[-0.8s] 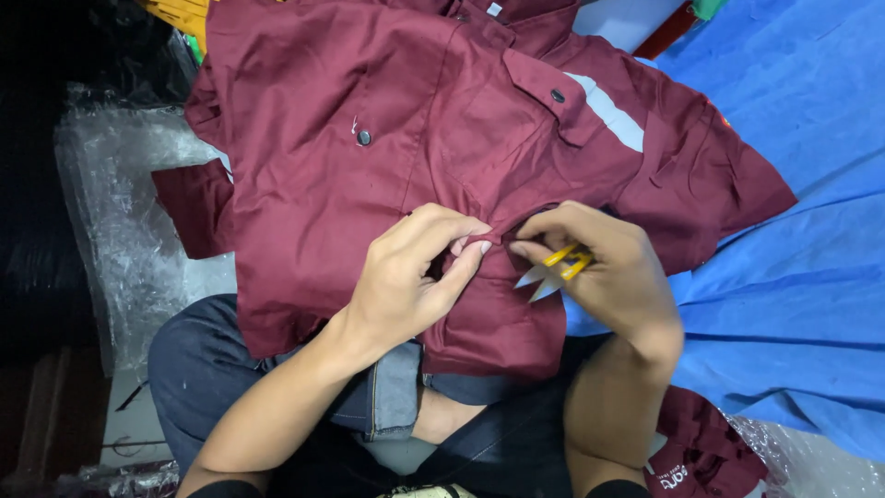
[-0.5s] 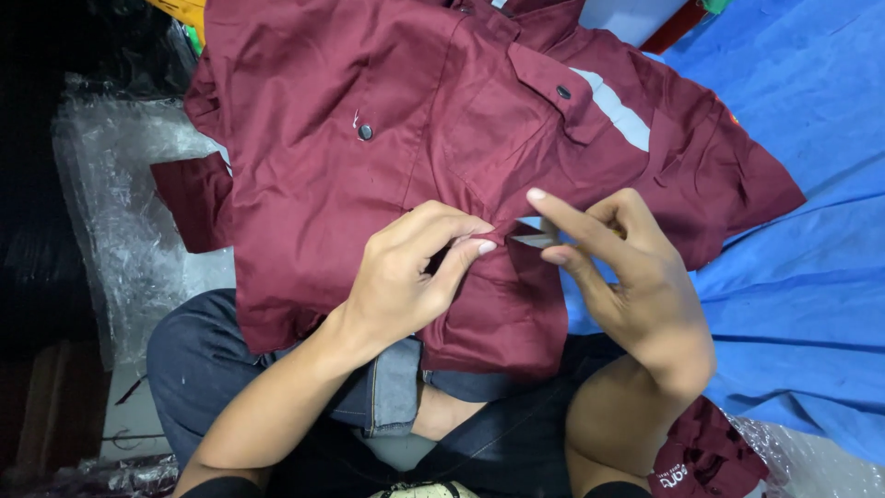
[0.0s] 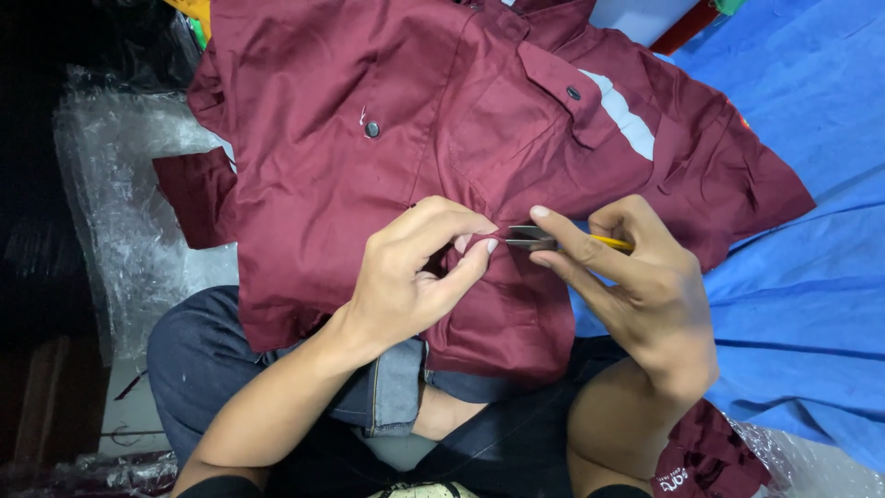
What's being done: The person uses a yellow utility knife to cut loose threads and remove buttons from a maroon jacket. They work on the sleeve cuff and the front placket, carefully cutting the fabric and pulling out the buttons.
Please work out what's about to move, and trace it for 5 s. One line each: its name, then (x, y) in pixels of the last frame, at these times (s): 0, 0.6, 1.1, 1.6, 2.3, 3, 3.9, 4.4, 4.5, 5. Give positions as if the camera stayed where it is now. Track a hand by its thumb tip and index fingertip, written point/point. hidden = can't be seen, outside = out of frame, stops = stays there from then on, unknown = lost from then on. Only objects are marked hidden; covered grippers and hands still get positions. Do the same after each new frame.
yellow thread snips: (567, 241) (563, 237) (561, 235) (527, 225) (524, 223) (524, 218) (513, 218) (513, 219) (513, 220) (531, 212)
left hand: (487, 241)/(491, 231) (489, 238)/(496, 230) (491, 238)/(490, 229) (484, 235)/(486, 222) (481, 233)/(487, 221) (480, 228)/(485, 214) stops
right hand: (546, 255)/(544, 208) (543, 252)/(542, 204) (540, 246)/(538, 204) (533, 234)/(530, 205) (533, 231)/(528, 202) (527, 226)/(525, 193) (528, 220)/(517, 202) (531, 219)/(517, 202) (531, 220)/(517, 203) (543, 215)/(539, 198)

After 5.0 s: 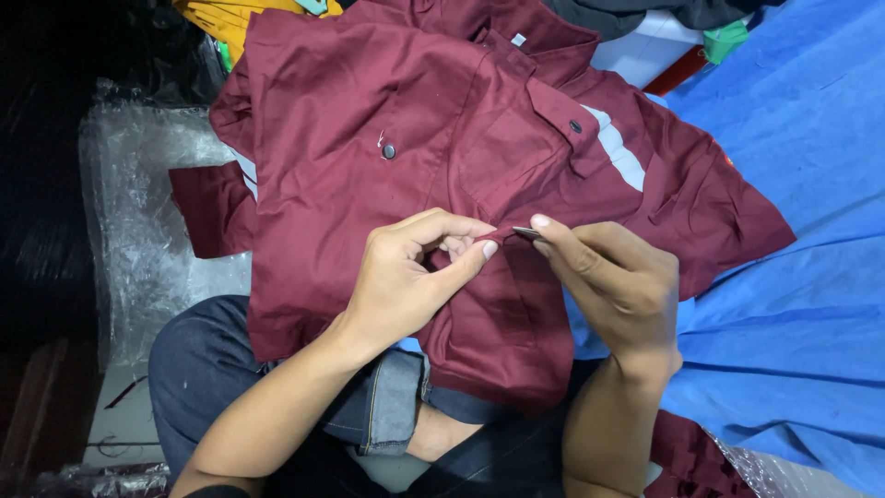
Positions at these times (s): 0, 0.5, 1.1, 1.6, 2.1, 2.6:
yellow thread snips: (534, 235) (556, 229) (536, 273) (573, 259) (554, 243) (547, 243)
right hand: (545, 239)/(542, 222) (561, 248)/(550, 200) (505, 253)/(508, 242) (533, 266)/(539, 222) (533, 249)/(526, 221) (524, 253)/(521, 223)

